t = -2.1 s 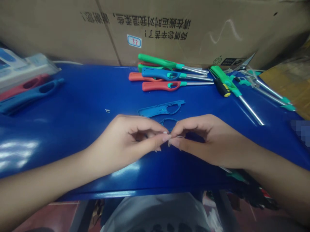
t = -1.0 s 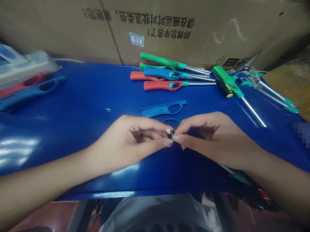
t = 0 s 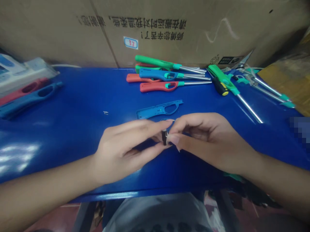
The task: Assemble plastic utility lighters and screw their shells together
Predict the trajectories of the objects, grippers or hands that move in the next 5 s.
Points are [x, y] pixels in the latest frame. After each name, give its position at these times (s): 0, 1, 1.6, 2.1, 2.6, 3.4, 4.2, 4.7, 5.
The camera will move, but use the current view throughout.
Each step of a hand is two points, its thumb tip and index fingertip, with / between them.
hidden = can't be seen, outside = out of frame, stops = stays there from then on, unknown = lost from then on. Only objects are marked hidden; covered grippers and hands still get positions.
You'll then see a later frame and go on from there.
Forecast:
small black piezo igniter: [165, 137] [167, 140] [167, 139] [167, 141] [167, 143] [168, 143] [164, 136] [164, 138] [165, 140]
metal lighter tube with green tip and wires: [226, 173] [225, 167] [218, 165] [219, 163] [234, 167] [241, 169] hidden hidden hidden
left hand: [165, 146]/[182, 125] [171, 155]/[180, 132] [171, 154]/[182, 126] [170, 155]/[180, 127] [170, 156]/[181, 131] [170, 156]/[184, 130] [167, 140]/[175, 126] [169, 140]/[171, 124] [170, 142]/[169, 133]
right hand: [166, 140]/[172, 143] [170, 141]/[173, 148] [169, 140]/[173, 147] [166, 145]/[172, 147] [169, 146]/[171, 149] [168, 143]/[173, 150] [171, 138]/[173, 145] [178, 137]/[173, 147] [182, 137]/[173, 147]

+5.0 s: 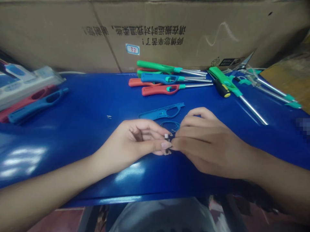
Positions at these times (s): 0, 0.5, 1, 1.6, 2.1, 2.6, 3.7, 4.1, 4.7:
small black piezo igniter: [167, 144] [166, 138] [160, 131] [155, 118] [158, 119] [163, 130] [162, 139] stops
metal lighter tube with green tip and wires: hidden [238, 174] [229, 161] [204, 124] [193, 128] hidden [223, 136] [222, 132] [225, 128]
left hand: [172, 146]/[171, 137] [170, 141]/[170, 132] [161, 135]/[165, 129] [157, 127]/[159, 113] [162, 128]/[160, 114] [169, 134]/[167, 127] [173, 148]/[162, 157] [173, 146]/[164, 153] [169, 145]/[163, 152]
right hand: [184, 140]/[175, 151] [176, 142]/[174, 146] [177, 137]/[177, 118] [187, 129]/[189, 133] [174, 131]/[173, 124] [170, 132]/[171, 137] [172, 146]/[175, 152] [173, 147]/[177, 153] [169, 146]/[175, 144]

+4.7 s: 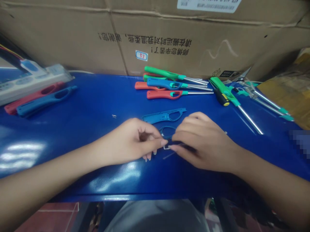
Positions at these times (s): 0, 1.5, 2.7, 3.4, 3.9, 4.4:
small black piezo igniter: [166, 141] [169, 130] [168, 135] [169, 136] stops
metal lighter tube with green tip and wires: [224, 133] [230, 135] [225, 136] [225, 136] [225, 136] [227, 134]
blue lighter shell half: [165, 133] [164, 139] [165, 141] stops
left hand: [171, 146]/[165, 153] [159, 143]/[168, 129] [163, 144]/[168, 137] [163, 146]/[168, 140] stops
right hand: [171, 147]/[176, 146] [177, 129]/[176, 131] [177, 135]/[179, 143] [178, 136]/[179, 146] [181, 137]/[180, 143] [182, 135]/[177, 139]

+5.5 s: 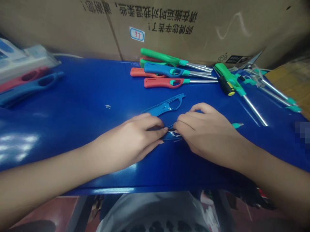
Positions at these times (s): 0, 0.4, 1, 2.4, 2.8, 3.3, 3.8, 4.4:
metal lighter tube with green tip and wires: [233, 126] [235, 125] [228, 123] [219, 114] [219, 114] [216, 117] [215, 115] [200, 123]
blue lighter shell half: [167, 136] [166, 136] [167, 136] [168, 138] [166, 137] [166, 138] [168, 138] [163, 131]
left hand: [163, 141]/[169, 134] [164, 142]/[170, 134] [164, 142]/[171, 132] [164, 144]/[169, 139] [164, 142]/[172, 125] [164, 142]/[170, 130] [162, 144]/[158, 144] [146, 135]/[160, 132]
right hand: [185, 128]/[182, 136] [181, 127]/[178, 131] [177, 127]/[180, 132] [184, 128]/[181, 138] [173, 131]/[174, 132] [173, 130]/[174, 137] [172, 129]/[175, 137] [197, 128]/[197, 130]

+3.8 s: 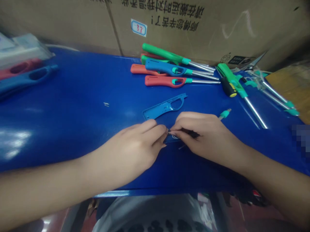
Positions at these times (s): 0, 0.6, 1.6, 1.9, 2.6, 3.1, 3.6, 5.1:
small black piezo igniter: [168, 131] hidden hidden hidden hidden [166, 128] [167, 127] [158, 127]
metal lighter tube with green tip and wires: [220, 118] [203, 125] [202, 122] [202, 122] [214, 115] [214, 115] [213, 116] [205, 127]
blue lighter shell half: [170, 139] [164, 132] [164, 130] [163, 131] [167, 135] [171, 132] [169, 132] [167, 129]
left hand: [163, 146]/[159, 145] [146, 137]/[161, 133] [148, 135]/[161, 135] [148, 136]/[162, 132] [162, 142]/[169, 135] [162, 141]/[170, 139] [162, 141]/[170, 138] [150, 137]/[163, 137]
right hand: [174, 130]/[177, 139] [199, 129]/[199, 132] [193, 126]/[194, 128] [192, 126]/[194, 127] [180, 137]/[182, 139] [178, 136]/[178, 138] [177, 134]/[178, 141] [197, 128]/[195, 132]

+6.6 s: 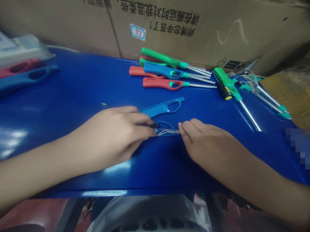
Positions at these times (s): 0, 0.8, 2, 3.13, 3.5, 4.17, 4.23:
metal lighter tube with green tip and wires: [181, 131] [184, 131] [185, 133] [194, 135] [191, 132] hidden hidden
left hand: [147, 134]/[155, 137] [146, 135]/[154, 137] [145, 137]/[169, 132] [150, 135]/[162, 138] [150, 135]/[159, 137] stops
right hand: [196, 137]/[189, 144] [183, 135]/[177, 130] [176, 134]/[173, 133] [176, 132]/[170, 138] [178, 130]/[174, 136] [176, 132]/[171, 137] [176, 132]/[171, 137]

